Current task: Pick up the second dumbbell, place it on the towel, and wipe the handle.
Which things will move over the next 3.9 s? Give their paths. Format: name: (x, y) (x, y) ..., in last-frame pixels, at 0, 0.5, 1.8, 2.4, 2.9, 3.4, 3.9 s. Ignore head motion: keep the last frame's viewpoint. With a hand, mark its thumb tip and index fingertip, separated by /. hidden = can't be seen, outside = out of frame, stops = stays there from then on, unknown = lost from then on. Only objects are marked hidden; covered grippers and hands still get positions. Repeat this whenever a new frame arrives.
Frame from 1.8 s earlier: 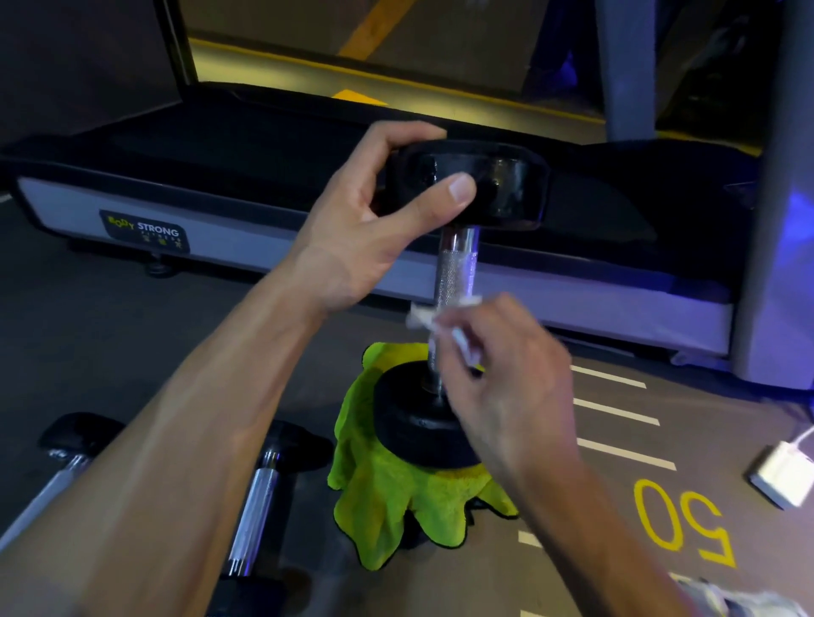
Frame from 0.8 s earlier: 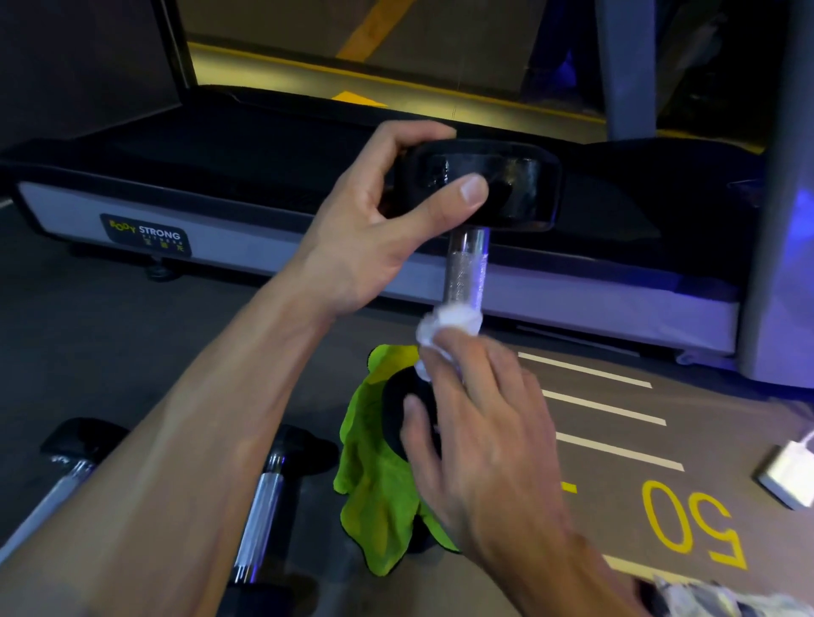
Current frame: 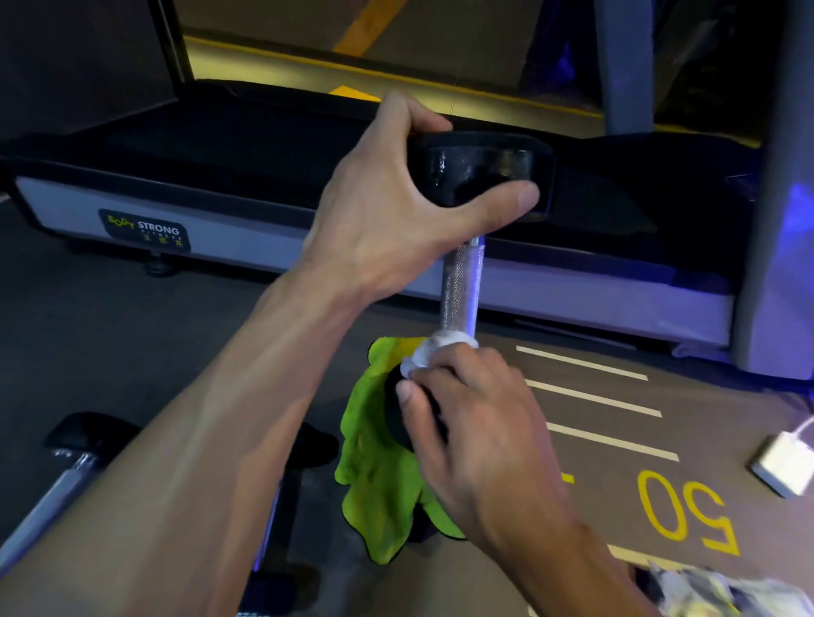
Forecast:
white wet wipe: (438, 349) (452, 370) (475, 257) (451, 356) (427, 374) (419, 393) (444, 300)
left hand: (533, 188)/(449, 138) (503, 195)/(455, 147) (518, 183)/(455, 137) (505, 192)/(452, 143) (517, 197)/(459, 142) (496, 203)/(455, 146) (470, 187)/(434, 146)
right hand: (407, 385)/(405, 386) (446, 370)/(458, 374) (447, 320)/(451, 275) (437, 375)/(429, 407) (425, 375)/(415, 414) (443, 389)/(410, 401) (431, 382)/(427, 310)

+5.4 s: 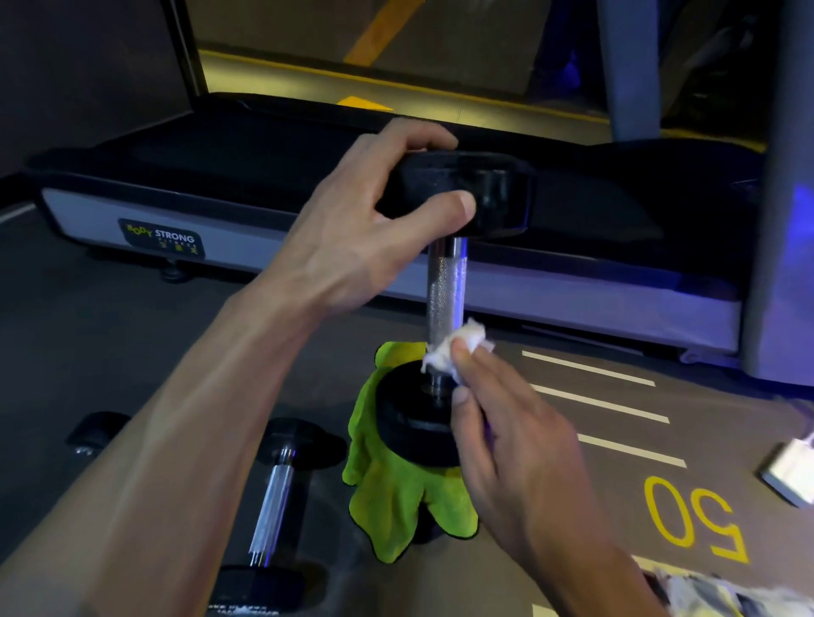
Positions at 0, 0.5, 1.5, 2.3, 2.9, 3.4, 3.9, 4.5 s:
black dumbbell with chrome handle: (446, 295) (429, 298) (428, 307) (426, 305) (421, 300) (418, 303) (426, 296) (406, 308)
white wet wipe: (457, 347) (419, 373) (432, 276) (423, 270) (409, 373) (441, 359) (426, 339) (460, 363)
left hand: (469, 198)/(456, 145) (458, 210)/(420, 153) (440, 210)/(421, 153) (430, 213)/(415, 155) (430, 214)/(409, 155) (412, 219)/(414, 156) (429, 215)/(423, 158) (404, 198)/(384, 160)
right hand: (462, 392)/(451, 346) (426, 392)/(410, 407) (457, 282)/(449, 269) (430, 317)/(437, 251) (398, 397)/(385, 396) (431, 442)/(431, 374) (387, 428)/(418, 348) (483, 380)/(475, 379)

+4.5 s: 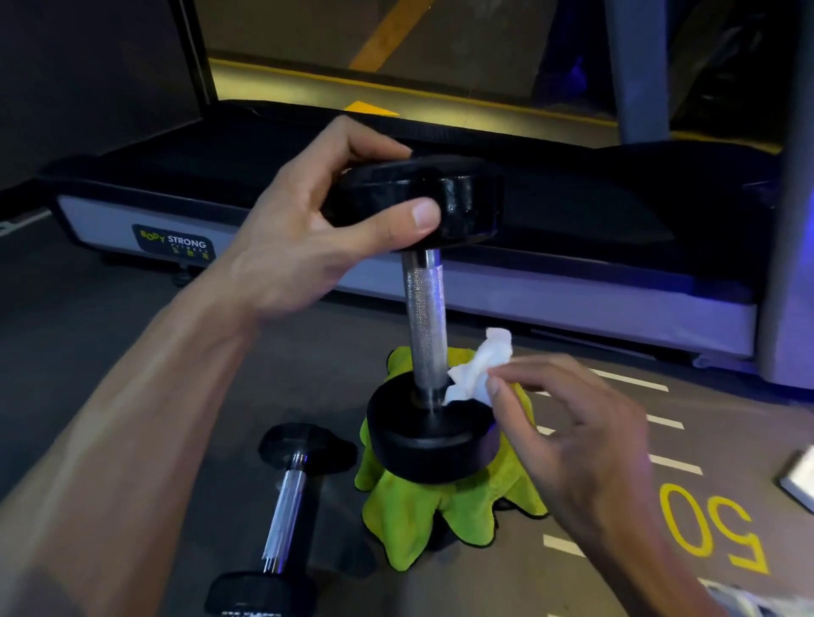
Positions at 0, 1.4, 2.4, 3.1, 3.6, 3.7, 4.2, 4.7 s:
black dumbbell with chrome handle: (427, 314) (428, 320) (485, 326) (490, 325) (494, 324) (493, 327) (492, 304) (478, 294)
white wet wipe: (480, 369) (445, 290) (533, 352) (569, 334) (537, 290) (495, 279) (481, 281) (471, 282)
left hand: (428, 205)/(404, 167) (438, 204)/(411, 166) (529, 243)/(493, 161) (524, 242)/(484, 171) (538, 227)/(495, 161) (535, 228)/(493, 162) (540, 227)/(493, 165) (516, 213)/(471, 158)
right hand: (503, 387)/(495, 385) (445, 297)/(449, 272) (558, 371)/(545, 321) (574, 295)/(588, 331) (536, 291)/(522, 283) (537, 291)/(502, 284) (474, 262)/(487, 235) (433, 259)/(460, 255)

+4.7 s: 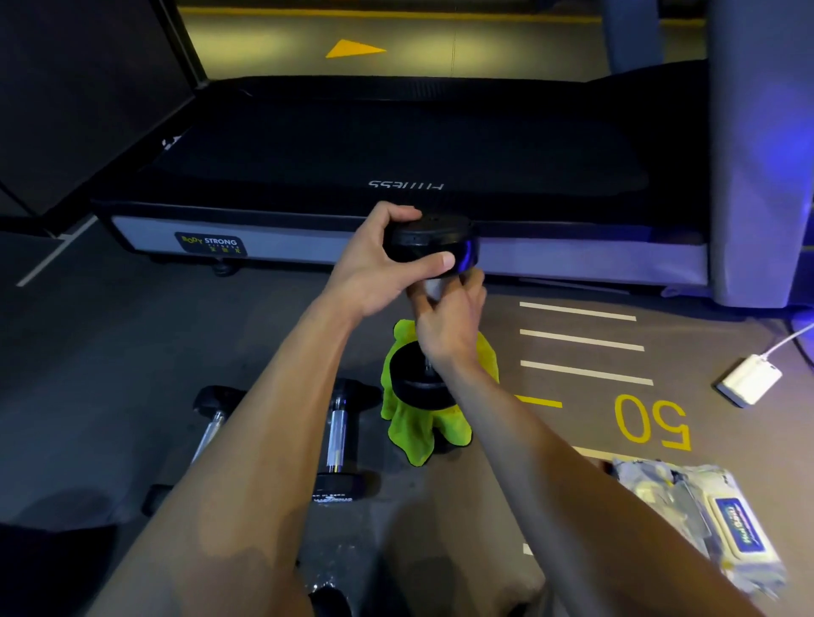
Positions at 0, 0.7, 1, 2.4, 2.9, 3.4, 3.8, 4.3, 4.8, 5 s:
white wet wipe: (434, 289) (432, 286) hidden (432, 297) (429, 296) (437, 287) (438, 293) (418, 317) (425, 346) (434, 351)
right hand: (405, 280)/(427, 268) (409, 282)/(410, 273) (416, 282)/(413, 274) (413, 295)/(425, 279) (432, 284)/(421, 291) (414, 282)/(409, 278) (411, 292)/(418, 320) (400, 320)/(398, 323) (410, 356)/(415, 342) (419, 368)/(420, 351)

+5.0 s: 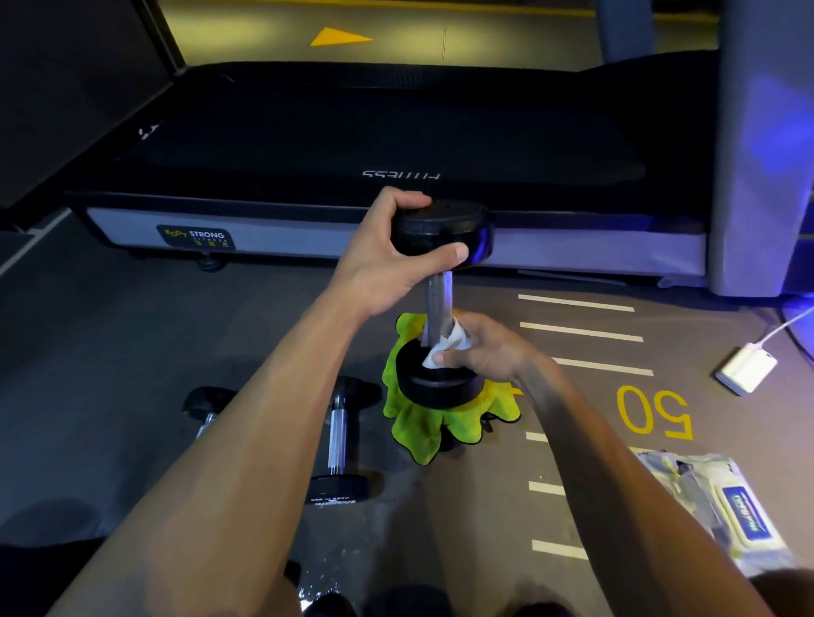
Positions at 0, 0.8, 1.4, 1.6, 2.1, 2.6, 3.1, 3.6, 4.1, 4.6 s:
black dumbbell with chrome handle: (440, 307) (458, 320) (448, 324) (445, 327) (441, 325) (439, 325) (448, 318) (449, 315) (443, 317) (446, 325)
white wet wipe: (446, 345) (465, 347) (470, 353) (452, 374) (512, 326) (463, 299) (453, 325) (465, 281) (462, 283) (453, 338)
left hand: (458, 253)/(429, 208) (496, 261)/(458, 211) (492, 260)/(454, 208) (495, 262)/(458, 209) (491, 260)/(456, 208) (493, 260)/(457, 206) (494, 252)/(456, 206) (491, 251)/(455, 203) (488, 254)/(452, 206) (488, 270)/(448, 205)
right hand: (431, 363)/(430, 346) (443, 357)/(445, 357) (471, 355)/(469, 363) (453, 385)/(446, 371) (512, 334)/(496, 325) (471, 301)/(442, 308) (442, 339)/(453, 344) (455, 287)/(459, 300) (458, 280)/(454, 288) (440, 355)/(454, 348)

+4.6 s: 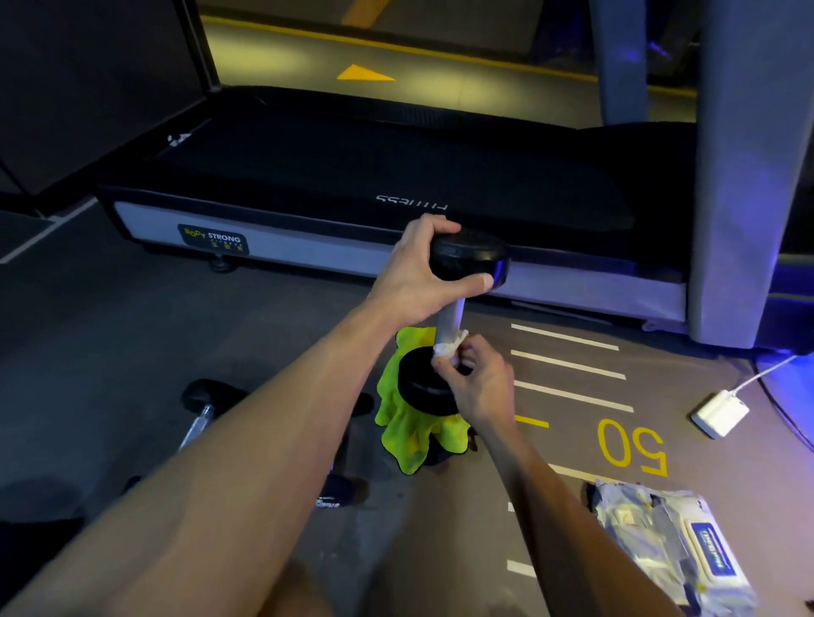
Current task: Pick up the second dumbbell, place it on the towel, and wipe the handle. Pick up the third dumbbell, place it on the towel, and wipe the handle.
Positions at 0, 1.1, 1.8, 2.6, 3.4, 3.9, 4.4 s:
black dumbbell with chrome handle: (449, 324) (336, 346) (272, 411) (276, 409) (276, 409) hidden hidden
black dumbbell with chrome handle: (195, 430) (195, 430) (195, 430) (193, 440) (189, 431) (368, 332) (463, 323)
white wet wipe: (450, 347) (422, 389) (360, 449) (319, 427) (343, 421) (434, 388) (527, 384)
left hand: (487, 286)/(457, 228) (328, 326)/(343, 323) (272, 395)/(274, 407) (207, 418)/(196, 428) (196, 401)/(202, 411) (362, 294)/(366, 291) (461, 278)/(463, 279)
right hand: (437, 362)/(450, 356) (427, 398)/(424, 407) (361, 455)/(356, 454) (323, 424)/(316, 432) (349, 421)/(348, 434) (439, 396)/(429, 395) (527, 394)/(517, 389)

